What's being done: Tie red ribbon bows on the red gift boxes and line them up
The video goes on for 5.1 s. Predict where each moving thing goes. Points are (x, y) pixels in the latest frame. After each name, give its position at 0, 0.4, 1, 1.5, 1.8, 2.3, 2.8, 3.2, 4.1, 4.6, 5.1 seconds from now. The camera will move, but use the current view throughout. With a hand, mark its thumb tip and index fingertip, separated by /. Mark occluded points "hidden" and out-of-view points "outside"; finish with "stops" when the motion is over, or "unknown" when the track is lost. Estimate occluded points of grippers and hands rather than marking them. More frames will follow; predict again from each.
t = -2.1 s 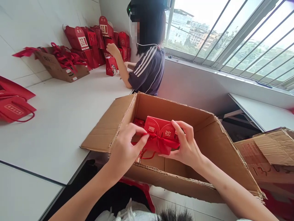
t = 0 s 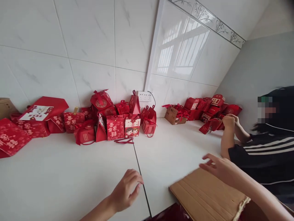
red gift box with bow and red cord handles: (149, 125) (148, 126) (142, 161) (125, 178) (123, 181) (123, 183) (123, 183) (122, 184) (122, 183) (119, 185) (122, 189)
left hand: (138, 184)/(143, 187) (122, 180)/(124, 184) (112, 172)/(114, 167) (104, 186)/(103, 177) (113, 173)/(109, 176) (116, 176)/(118, 174) (116, 170)/(118, 169) (107, 180)/(109, 178) (121, 176)/(120, 178) (121, 177)/(121, 179) (122, 182)/(123, 181)
right hand: (199, 163)/(201, 163) (141, 124)/(146, 120) (130, 169)/(150, 152) (132, 171)/(135, 170) (132, 177)/(134, 186) (133, 182)/(132, 181) outside (131, 204)/outside (104, 200)/(93, 220) outside (129, 199)/(135, 216)

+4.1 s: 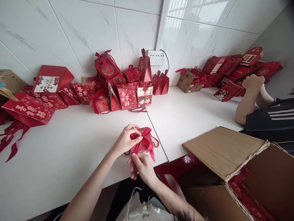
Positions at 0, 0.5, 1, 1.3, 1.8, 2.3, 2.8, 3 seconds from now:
red gift box with bow and red cord handles: (142, 141) (141, 143) (143, 145) (143, 145) (144, 145) (146, 145) (177, 154) (240, 179)
left hand: (141, 136)/(141, 138) (142, 137)/(142, 138) (143, 140)/(144, 139) (135, 134)/(133, 132) (135, 138)/(133, 145) (138, 138)/(137, 141) (168, 167)/(171, 171) (178, 142)/(174, 149)
right hand: (132, 152)/(126, 163) (127, 167)/(126, 177) (152, 151)/(157, 161) (161, 144)/(166, 154) (153, 136)/(156, 144) (149, 161)/(154, 128) (174, 167)/(206, 151) (280, 199)/(234, 166)

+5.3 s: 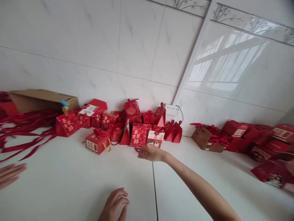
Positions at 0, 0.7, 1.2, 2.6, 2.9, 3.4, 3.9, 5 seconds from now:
red gift box with bow and gold handles: (98, 142) (95, 173) (92, 212) (96, 203) (97, 204) (95, 207) (100, 208) (96, 210)
left hand: (123, 204)/(128, 204) (79, 220)/(83, 210) (97, 183)/(103, 169) (97, 189)/(94, 195) (104, 199)/(108, 196) (109, 198)/(107, 200) (110, 197)/(107, 201) (95, 194)/(85, 205)
right hand: (139, 157)/(139, 159) (93, 178)/(111, 165) (116, 197)/(124, 212) outside/(83, 212) outside outside outside (119, 195)/(122, 209)

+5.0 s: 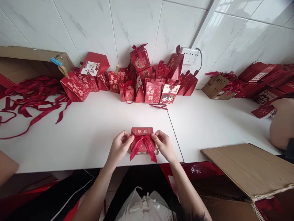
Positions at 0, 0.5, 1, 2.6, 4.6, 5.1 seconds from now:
red gift box with bow and gold handles: (142, 141) (142, 141) (143, 142) outside hidden hidden
red floral triangular box with gold loop: (75, 87) (75, 87) (75, 87) hidden (72, 87) (69, 88)
left hand: (133, 135)/(128, 141) (136, 130)/(133, 132) (132, 136)/(128, 145) (249, 217)/(271, 220) (80, 92)/(72, 88) (58, 78)/(54, 77)
right hand: (152, 133)/(155, 140) (151, 132)/(155, 140) (152, 132)/(156, 141) outside unknown

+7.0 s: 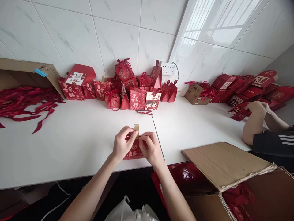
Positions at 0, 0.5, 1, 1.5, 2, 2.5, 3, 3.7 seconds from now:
red floral triangular box with gold loop: (136, 147) (135, 148) (136, 148) (136, 148) (147, 142) (156, 142) (177, 159) (204, 194)
left hand: (137, 131)/(136, 137) (134, 137)/(135, 137) (136, 137)/(136, 137) (135, 136)/(135, 137) (137, 155)/(133, 136) (148, 162)/(139, 134) (159, 159)/(159, 149) (179, 194)/(174, 177)
right hand: (142, 139)/(139, 139) (142, 138)/(138, 136) (141, 138)/(139, 139) (142, 138)/(139, 137) (160, 140)/(158, 138) (170, 143)/(164, 140) (204, 160)/(191, 157) (252, 199)/(235, 190)

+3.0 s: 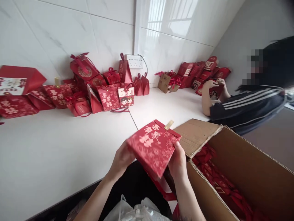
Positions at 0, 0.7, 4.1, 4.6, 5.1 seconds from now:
red floral triangular box with gold loop: (153, 147) (177, 168) hidden hidden hidden
red triangular box with white picture panel: (19, 81) (19, 81) (19, 81) outside (69, 128)
left hand: (137, 154)/(138, 144) (159, 177)/(154, 165) (87, 113)/(85, 110) (7, 88)/(8, 91) (56, 120)/(56, 123)
right hand: (174, 141)/(165, 141) (205, 158)/(195, 156) unknown

